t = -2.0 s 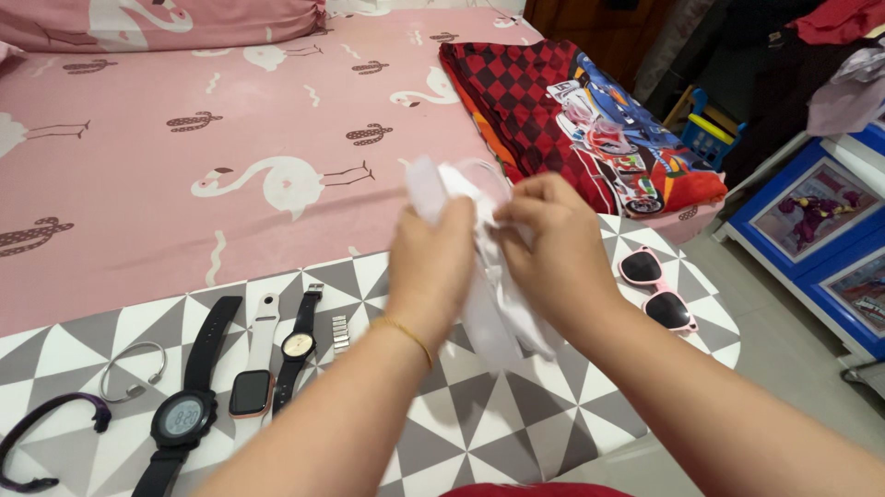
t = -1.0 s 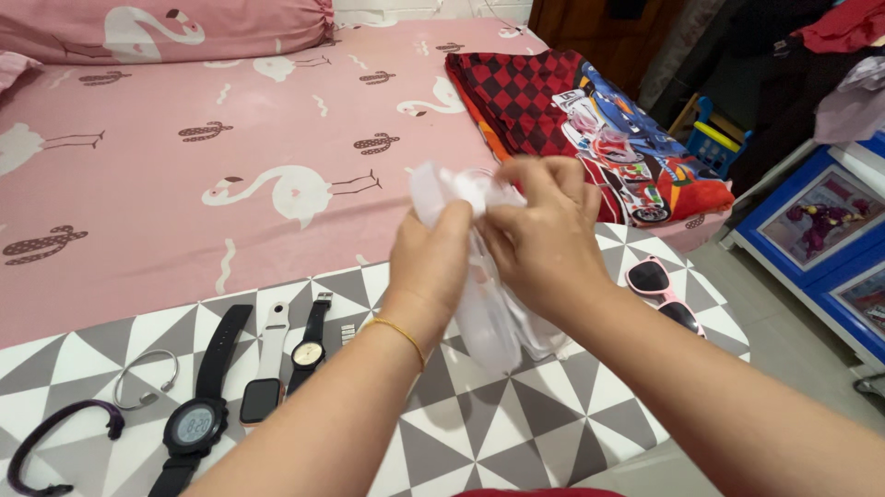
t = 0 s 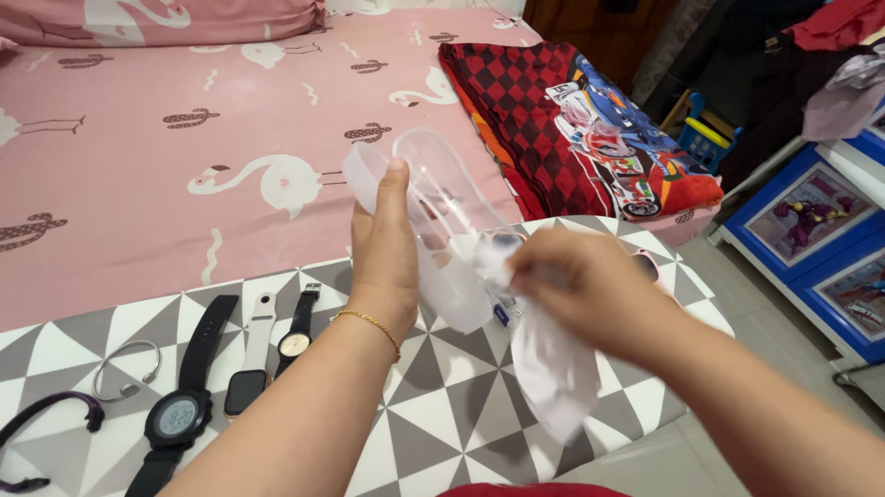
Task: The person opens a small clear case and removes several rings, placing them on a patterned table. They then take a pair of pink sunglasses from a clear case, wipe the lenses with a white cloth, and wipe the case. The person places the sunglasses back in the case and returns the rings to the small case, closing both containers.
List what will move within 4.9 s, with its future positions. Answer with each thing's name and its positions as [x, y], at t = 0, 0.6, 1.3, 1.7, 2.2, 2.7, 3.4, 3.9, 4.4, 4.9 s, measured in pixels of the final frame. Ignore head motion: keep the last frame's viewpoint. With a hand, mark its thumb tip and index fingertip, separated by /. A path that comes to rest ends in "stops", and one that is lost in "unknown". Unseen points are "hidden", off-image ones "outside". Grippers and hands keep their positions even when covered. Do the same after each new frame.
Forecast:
clear plastic glasses case: [431, 228] [484, 239] [445, 189] [443, 186] [461, 209] [477, 231] [471, 217] [510, 260] [492, 302] [495, 293]
white cloth: [546, 352] [444, 134] [443, 196] [488, 353] [510, 264] [520, 278] [529, 281] [543, 222] [571, 227] [555, 231]
left hand: [396, 164]/[410, 175] [419, 158]/[480, 178] [374, 131]/[442, 142] [364, 117]/[416, 156] [412, 126]/[428, 166] [437, 136]/[442, 194] [441, 123]/[440, 168] [493, 155]/[485, 204] [510, 182]/[518, 252] [507, 176]/[510, 246]
right hand: [514, 285]/[510, 272] [455, 211]/[429, 192] [485, 260]/[449, 246] [492, 272]/[464, 254] [498, 227]/[510, 249] [496, 250]/[497, 258] [507, 250]/[517, 257] [522, 206]/[520, 206] [535, 230]/[552, 217] [566, 208]/[533, 176]

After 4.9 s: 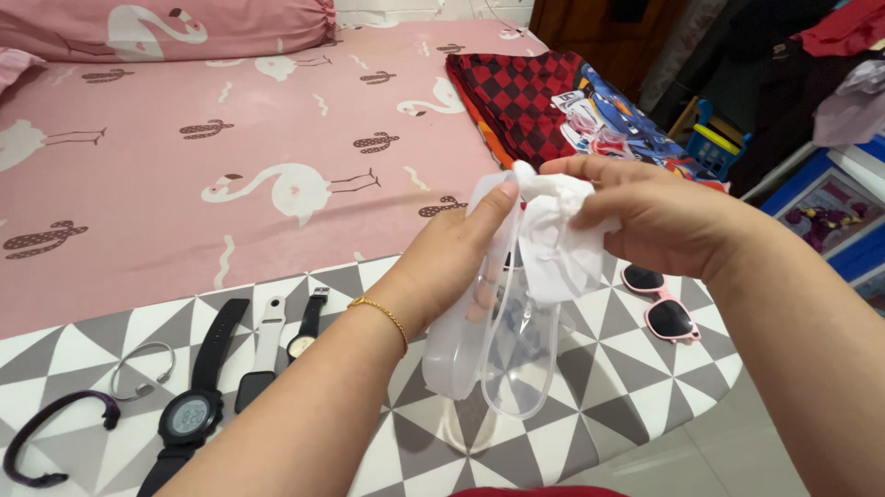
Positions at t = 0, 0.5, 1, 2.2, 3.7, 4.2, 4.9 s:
clear plastic glasses case: [498, 297] [505, 328] [522, 277] [510, 246] [522, 281] [522, 271] [537, 282]
white cloth: [557, 235] [582, 274] [559, 239] [563, 269] [561, 210] [551, 195] [568, 206]
left hand: [508, 181]/[513, 250] [544, 215]/[523, 290] [531, 177]/[504, 230] [460, 152]/[504, 187] [520, 182]/[522, 233] [503, 176]/[507, 217] [519, 184]/[525, 235]
right hand: [568, 212]/[535, 181] [548, 284]/[546, 258] [547, 229]/[550, 240] [529, 266]/[524, 255] [556, 208]/[557, 224] [552, 211]/[561, 196] [552, 198]/[553, 211]

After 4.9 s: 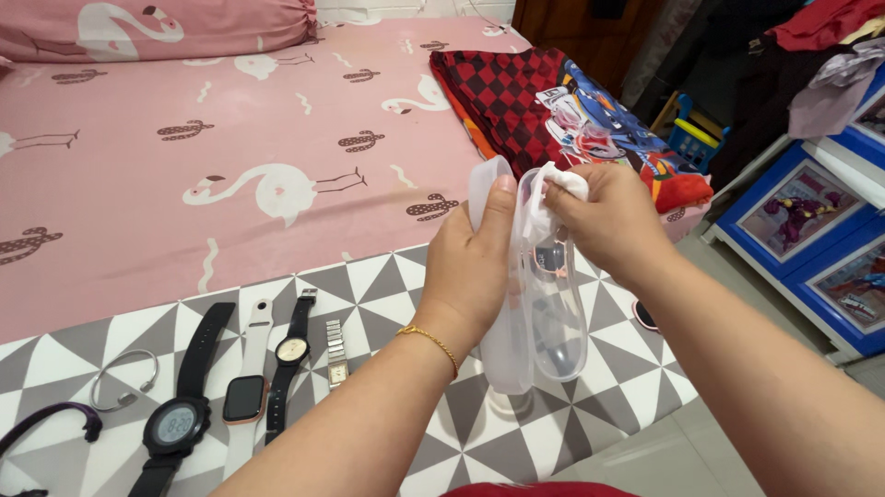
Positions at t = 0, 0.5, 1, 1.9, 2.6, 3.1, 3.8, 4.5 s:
clear plastic glasses case: [527, 276] [482, 242] [523, 265] [500, 254] [465, 194] [455, 223] [500, 273] [500, 274]
white cloth: [556, 200] [535, 293] [547, 200] [592, 121] [513, 240] [531, 269] [522, 207] [541, 164]
left hand: [508, 178]/[514, 230] [436, 165]/[456, 197] [501, 166]/[515, 215] [448, 165]/[480, 199] [385, 150]/[449, 183] [420, 164]/[427, 169] [490, 220]/[495, 208] [529, 255]/[549, 229]
right hand: [540, 192]/[541, 205] [526, 281]/[525, 275] [534, 205]/[529, 200] [600, 127]/[593, 123] [489, 263]/[486, 235] [559, 219]/[524, 239] [509, 216]/[499, 195] [554, 182]/[535, 174]

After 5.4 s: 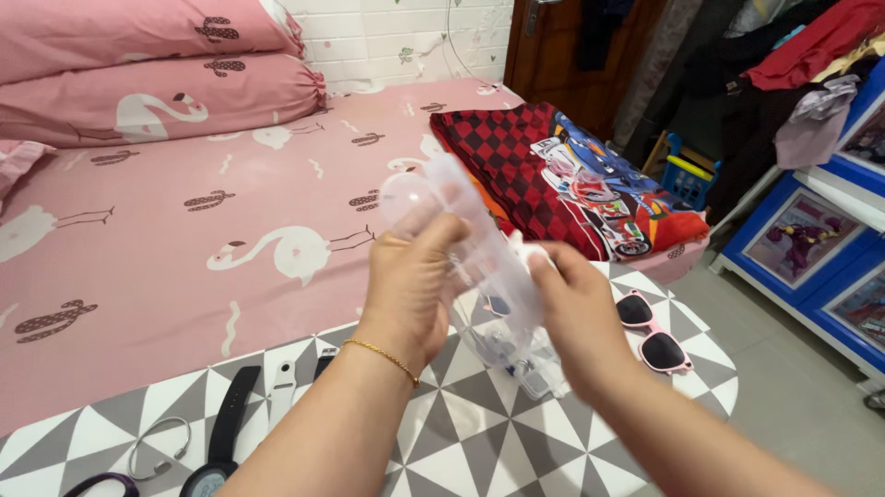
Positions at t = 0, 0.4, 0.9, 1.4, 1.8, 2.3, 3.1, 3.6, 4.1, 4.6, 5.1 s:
clear plastic glasses case: [467, 255] [457, 269] [434, 277] [427, 300] [478, 304] [486, 298] [410, 293] [431, 292] [485, 303] [489, 280] [504, 285]
white cloth: [528, 262] [514, 264] [564, 299] [596, 353] [571, 333] [510, 378] [478, 408] stops
peach-pink sunglasses: [514, 305] [514, 305] [514, 305] [557, 310] [558, 302] [558, 302] [561, 305] [578, 257] [512, 266] [500, 295] [505, 299]
left hand: [466, 225]/[469, 198] [458, 239]/[451, 201] [451, 269]/[444, 227] [443, 296]/[439, 259] [470, 359]/[512, 327] [439, 312]/[402, 265] [366, 287]/[374, 284] [368, 257]/[396, 273] [408, 235]/[457, 263] [406, 224]/[455, 251] [415, 220]/[470, 255]
right hand: [533, 255]/[514, 257] [518, 266]/[506, 264] [575, 250]/[576, 260] [573, 320]/[597, 324] [572, 284]/[563, 292] [501, 326]/[498, 331] [571, 299]/[577, 309] [594, 252]/[583, 264] [533, 260]/[526, 257] [513, 284]/[504, 271] [556, 212]/[530, 255]

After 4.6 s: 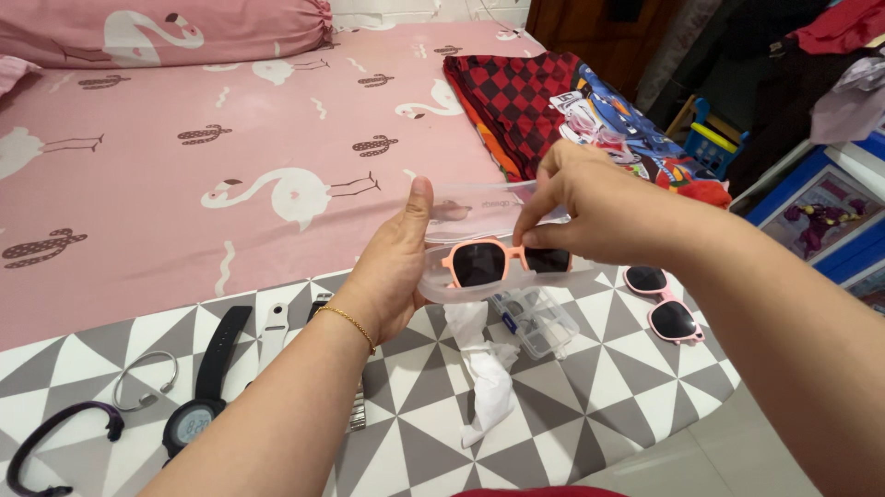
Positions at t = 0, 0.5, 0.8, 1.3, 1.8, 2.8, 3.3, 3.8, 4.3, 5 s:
clear plastic glasses case: [501, 242] [519, 250] [522, 223] [502, 242] [476, 255] [620, 278] [628, 289] stops
white cloth: [483, 370] [483, 370] [483, 370] [483, 370] [483, 370] [461, 312] [422, 329] [403, 405] stops
peach-pink sunglasses: [512, 258] [517, 263] [509, 236] [488, 239] [481, 250] [624, 283] [627, 291] stops
small clear ring box with blue latch: [534, 320] [534, 320] [534, 320] [534, 320] [534, 320] [534, 320] [558, 288] [531, 284] [515, 288] [495, 301]
left hand: [417, 177]/[466, 211] [427, 173]/[481, 216] [432, 199]/[486, 207] [458, 203]/[498, 216] [482, 229]/[502, 226] [525, 313]/[520, 299] [494, 331]/[475, 314] [493, 303]/[498, 316] [496, 300]/[491, 320] [489, 314]/[477, 336]
right hand: [526, 249]/[517, 234] [578, 174]/[545, 220] [586, 181]/[553, 197] [539, 204]/[513, 195] [491, 304]/[486, 211] [609, 321]/[640, 275] [523, 338]/[556, 282] [513, 330]/[539, 279] [502, 336]/[516, 276] [496, 350]/[498, 281]

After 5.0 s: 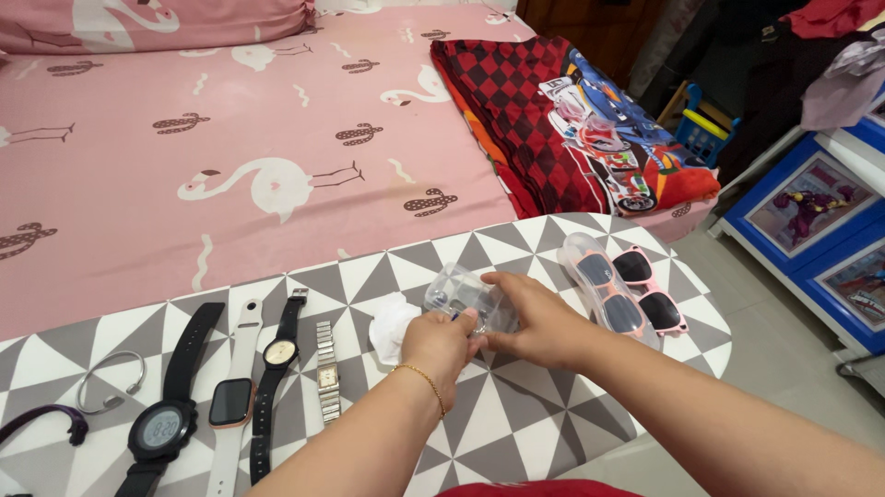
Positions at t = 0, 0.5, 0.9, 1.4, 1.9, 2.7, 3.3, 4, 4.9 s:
small clear ring box with blue latch: [469, 301] [459, 303] [448, 299] [453, 305] [464, 308] [466, 303] [470, 307] [461, 302] [464, 301]
left hand: [475, 309]/[463, 332] [455, 319]/[462, 325] [450, 330]/[423, 274] [445, 349]/[444, 282] [450, 351]/[438, 269] [460, 346]/[422, 272] [460, 351]/[429, 265] [463, 339]/[430, 275] [461, 339]/[454, 319]
right hand: [482, 345]/[485, 275] [482, 340]/[469, 286] [460, 334]/[465, 318] [470, 334]/[479, 326] [479, 318]/[482, 310] [478, 219]/[482, 250] [501, 259]/[495, 271] [486, 313]/[487, 305] [485, 317]/[482, 312]

